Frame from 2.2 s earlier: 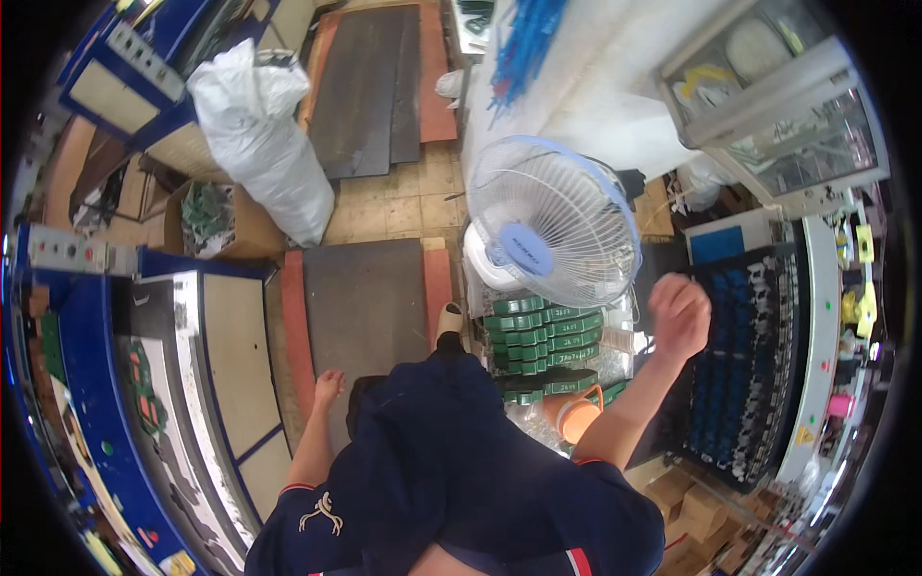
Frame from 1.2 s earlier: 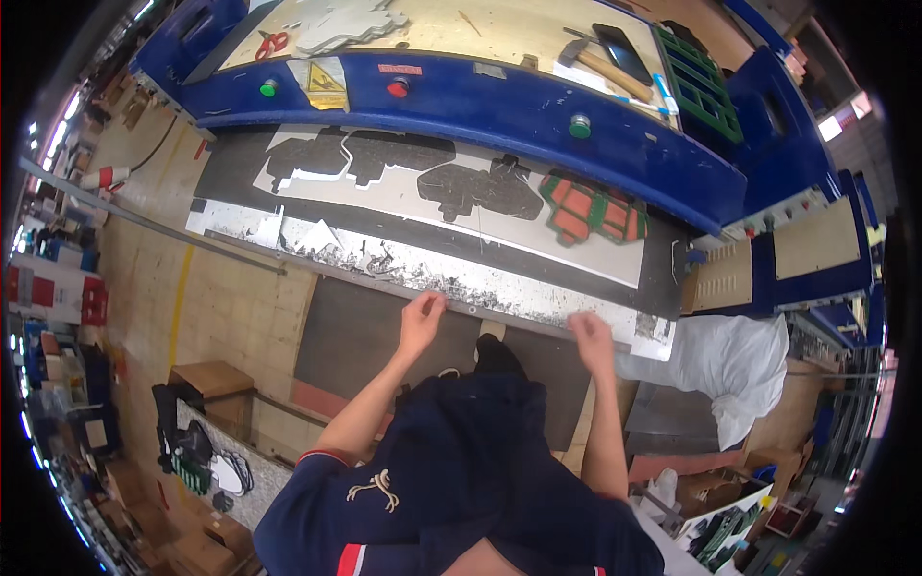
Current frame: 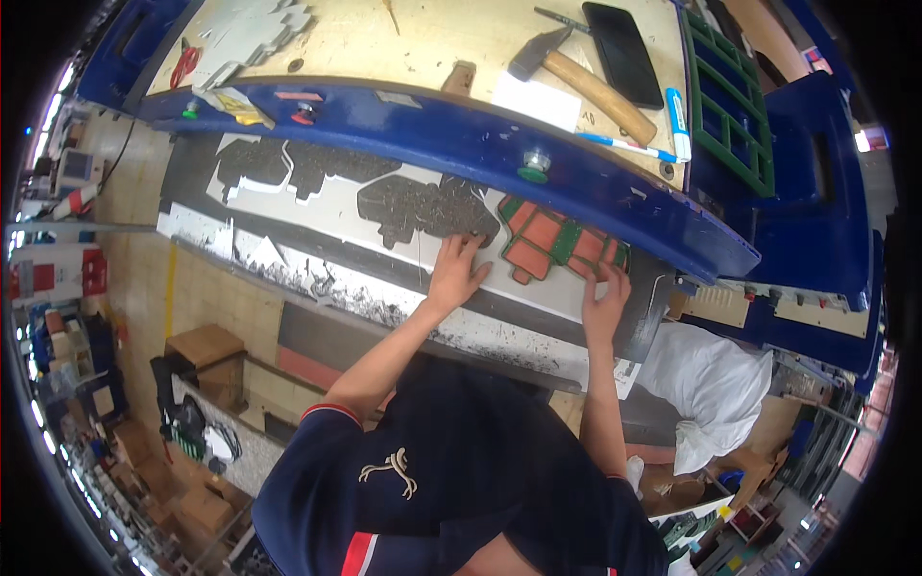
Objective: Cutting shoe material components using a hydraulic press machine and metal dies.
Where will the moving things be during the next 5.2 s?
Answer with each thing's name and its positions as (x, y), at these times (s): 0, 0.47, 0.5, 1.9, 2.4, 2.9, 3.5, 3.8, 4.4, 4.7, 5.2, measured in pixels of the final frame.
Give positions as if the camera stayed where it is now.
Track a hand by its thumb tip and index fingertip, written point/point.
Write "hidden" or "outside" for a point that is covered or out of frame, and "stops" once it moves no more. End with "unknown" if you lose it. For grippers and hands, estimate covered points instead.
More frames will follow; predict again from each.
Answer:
green metal cutting die with orange foam pads: (563, 242) (564, 240) (564, 240) (551, 237) (554, 242) (552, 243) (552, 244) (551, 251) (643, 348) (664, 356) (653, 355)
large light grey material sheet with cut-outs: (403, 213) (403, 213) (403, 213) (393, 192) (411, 196) (395, 195) (409, 200) stops
left hand: (486, 262)/(482, 235) (484, 266)/(480, 245) (485, 267)/(481, 245) (296, 180)/(278, 165) (320, 192)/(307, 169) (403, 243)/(400, 217) (482, 296)/(493, 263) (478, 291)/(485, 264) (511, 224)/(505, 231) (515, 228)/(507, 224) (511, 231)/(499, 227)
right hand: (594, 277)/(604, 265) (600, 278)/(606, 266) (607, 277)/(614, 266) (521, 257)/(542, 233) (534, 265)/(552, 239) (520, 263)/(540, 249) (512, 244)/(545, 211) (512, 250)/(542, 212) (653, 362)/(683, 373) (675, 372)/(697, 370) (657, 360)/(693, 354)

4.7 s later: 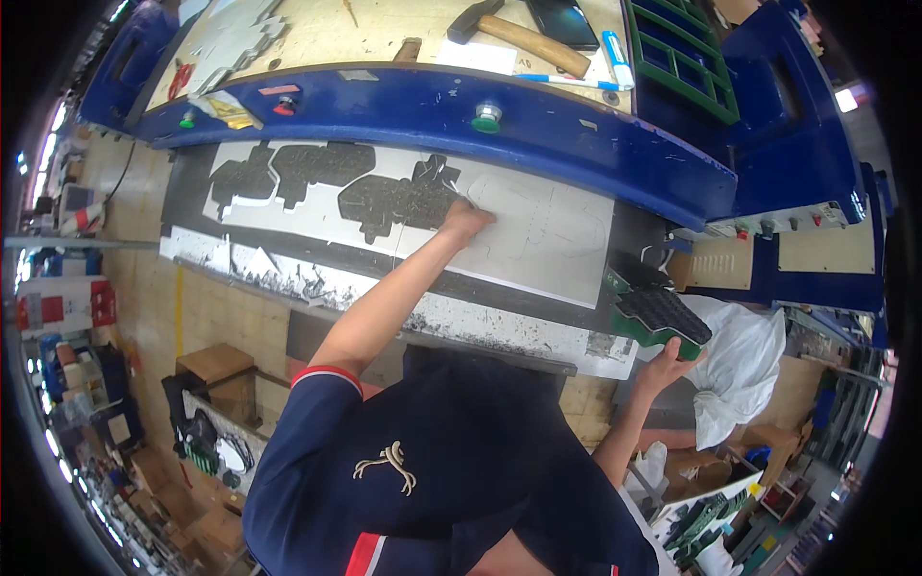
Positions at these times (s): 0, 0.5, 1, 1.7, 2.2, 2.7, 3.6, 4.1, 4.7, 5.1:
green metal cutting die with orange foam pads: (660, 318) (645, 315) (608, 298) (479, 236) (492, 235) (506, 235) (537, 249) (540, 218) stops
left hand: (496, 212)/(488, 209) (491, 214)/(481, 213) (496, 259)/(483, 222) (146, 202)/(145, 202) (118, 129)/(118, 134) (118, 141)/(124, 142) (490, 303)/(462, 233) (486, 250)/(478, 183) stops
right hand: (676, 336)/(700, 333) (652, 322)/(692, 315) (583, 303)/(634, 269) (479, 249)/(502, 216) (426, 220)/(444, 214) (417, 246)/(429, 235) (591, 282)/(615, 260) (586, 263)/(613, 253) stops

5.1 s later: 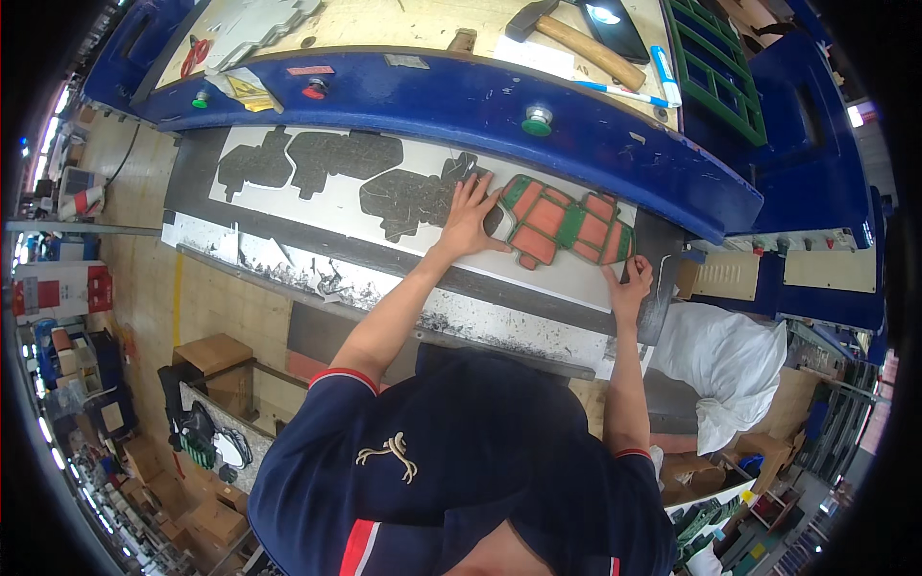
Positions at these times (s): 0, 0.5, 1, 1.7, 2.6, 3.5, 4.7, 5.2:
green metal cutting die with orange foam pads: (568, 225) (567, 225) (568, 225) (569, 226) (568, 225) (566, 225) (580, 202) (580, 202)
sliding press tray with dark cutting board: (396, 262) (396, 262) (396, 262) (396, 262) (396, 262) (396, 262) (408, 228) (433, 175)
left hand: (507, 250)/(500, 189) (503, 250)/(494, 187) (504, 248)/(496, 186) (504, 248)/(496, 185) (502, 248)/(493, 187) (502, 249)/(494, 186) (465, 268)/(461, 263) (476, 231)/(464, 239)
right hand: (602, 269)/(627, 255) (599, 267)/(623, 251) (599, 265)/(623, 250) (601, 266)/(625, 251) (612, 260)/(622, 254) (613, 260)/(623, 254) (599, 219)/(597, 215) (528, 118)/(529, 139)

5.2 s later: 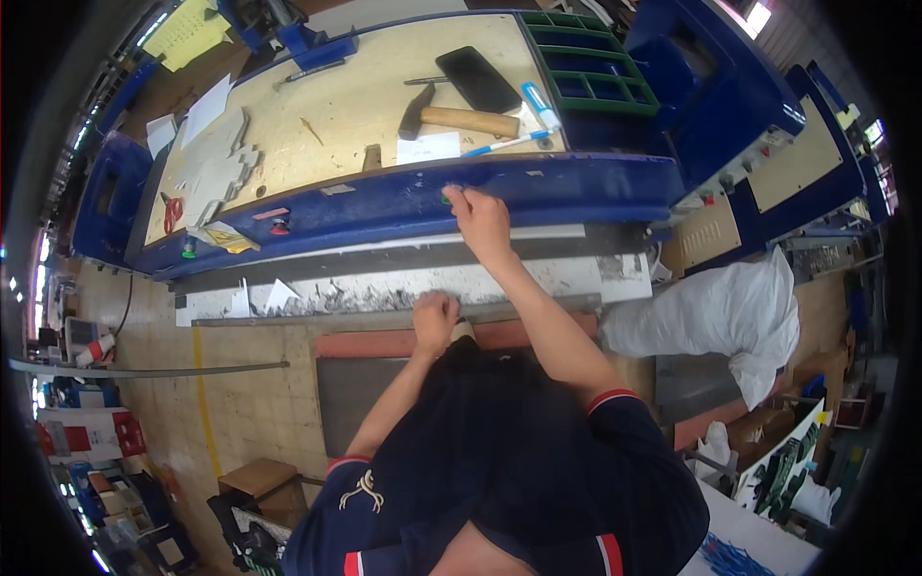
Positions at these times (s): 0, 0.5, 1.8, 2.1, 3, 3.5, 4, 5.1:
green metal cutting die with orange foam pads: (518, 240) (518, 240) (518, 240) (523, 263) (652, 316) (575, 350) (563, 347) (563, 347)
sliding press tray with dark cutting board: (406, 262) (405, 247) (414, 351) stops
left hand: (454, 298)/(447, 308) (452, 294)/(443, 300) (433, 271)/(431, 268) (453, 247)/(448, 236) (458, 292)/(461, 290) (470, 270)/(464, 279) (476, 274)/(465, 274) (476, 323)/(474, 309)
right hand: (452, 190)/(461, 206) (504, 319)/(508, 296) (495, 308)/(497, 295) (470, 292)/(479, 246) (671, 316)/(693, 298) (540, 379)/(539, 343) (497, 276)/(501, 243) (540, 272)/(551, 259)

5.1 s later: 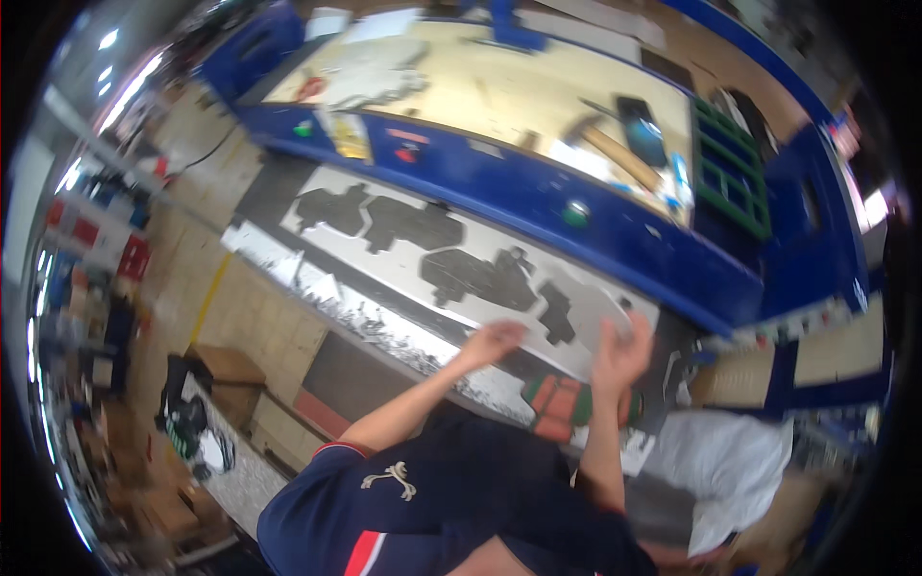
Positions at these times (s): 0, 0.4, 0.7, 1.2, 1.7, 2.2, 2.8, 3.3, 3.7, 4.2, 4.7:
green metal cutting die with orange foam pads: (579, 405) (579, 405) (579, 405) (579, 405) (590, 407) (593, 400) (579, 475) (467, 371) (332, 207) (345, 216) (337, 214)
large light grey material sheet with cut-outs: (461, 269) (461, 269) (461, 269) (461, 269) (461, 264) (462, 262) (434, 280) (389, 267) (390, 251) stops
light grey die-cut shoe component: (594, 314) (500, 288) (460, 214) (381, 61) stops
left hand: (521, 339)/(525, 326) (470, 319)/(488, 322) (435, 246)/(445, 243) (367, 66)/(352, 64) (457, 270)/(453, 245) (462, 253)/(452, 252) (428, 309)/(416, 316) (387, 274)/(384, 272) (295, 226)/(291, 208) (320, 232)/(317, 202) (317, 231)/(314, 201)
right hand: (610, 322)/(625, 316) (539, 325)/(545, 307) (452, 291)/(457, 279) (392, 292)/(400, 284) (620, 393)/(645, 432) (597, 379)/(636, 424) (609, 474)/(606, 449) (506, 349)/(510, 329) (341, 237)/(334, 198) (386, 236)/(402, 208) (370, 253)/(390, 226)

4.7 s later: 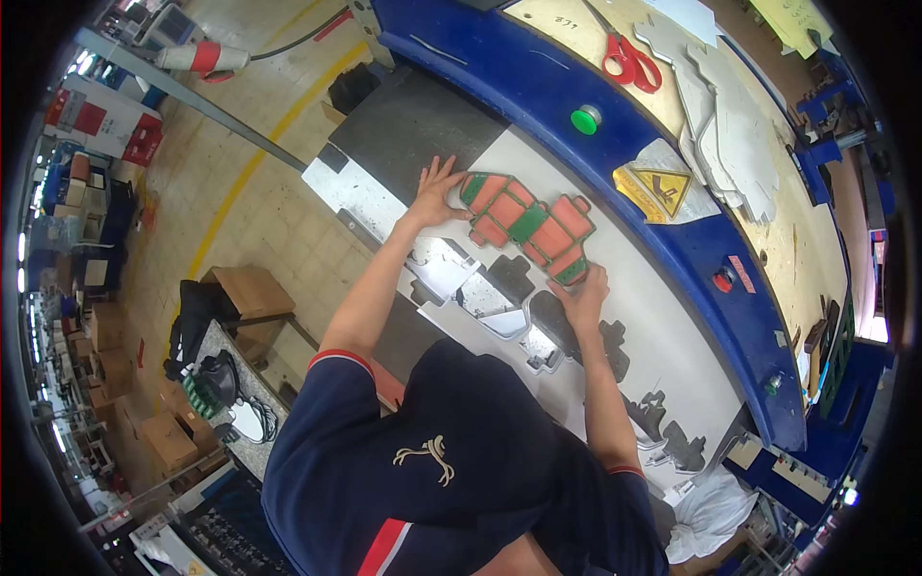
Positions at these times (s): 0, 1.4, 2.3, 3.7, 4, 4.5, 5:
green metal cutting die with orange foam pads: (527, 225) (520, 219) (543, 167) hidden hidden hidden hidden
sliding press tray with dark cutting board: (545, 331) (545, 331) (557, 276) (578, 211) (585, 226) stops
left hand: (468, 218)/(468, 171) (464, 215)/(461, 170) (499, 244)/(490, 245) (543, 208)/(543, 196) outside outside (467, 161)/(468, 149)
right hand: (550, 284)/(585, 260) (547, 281)/(581, 256) (582, 178)/(585, 184) (577, 274)/(600, 258) (565, 282)/(600, 259) (549, 275)/(587, 258) (565, 139)/(566, 156)

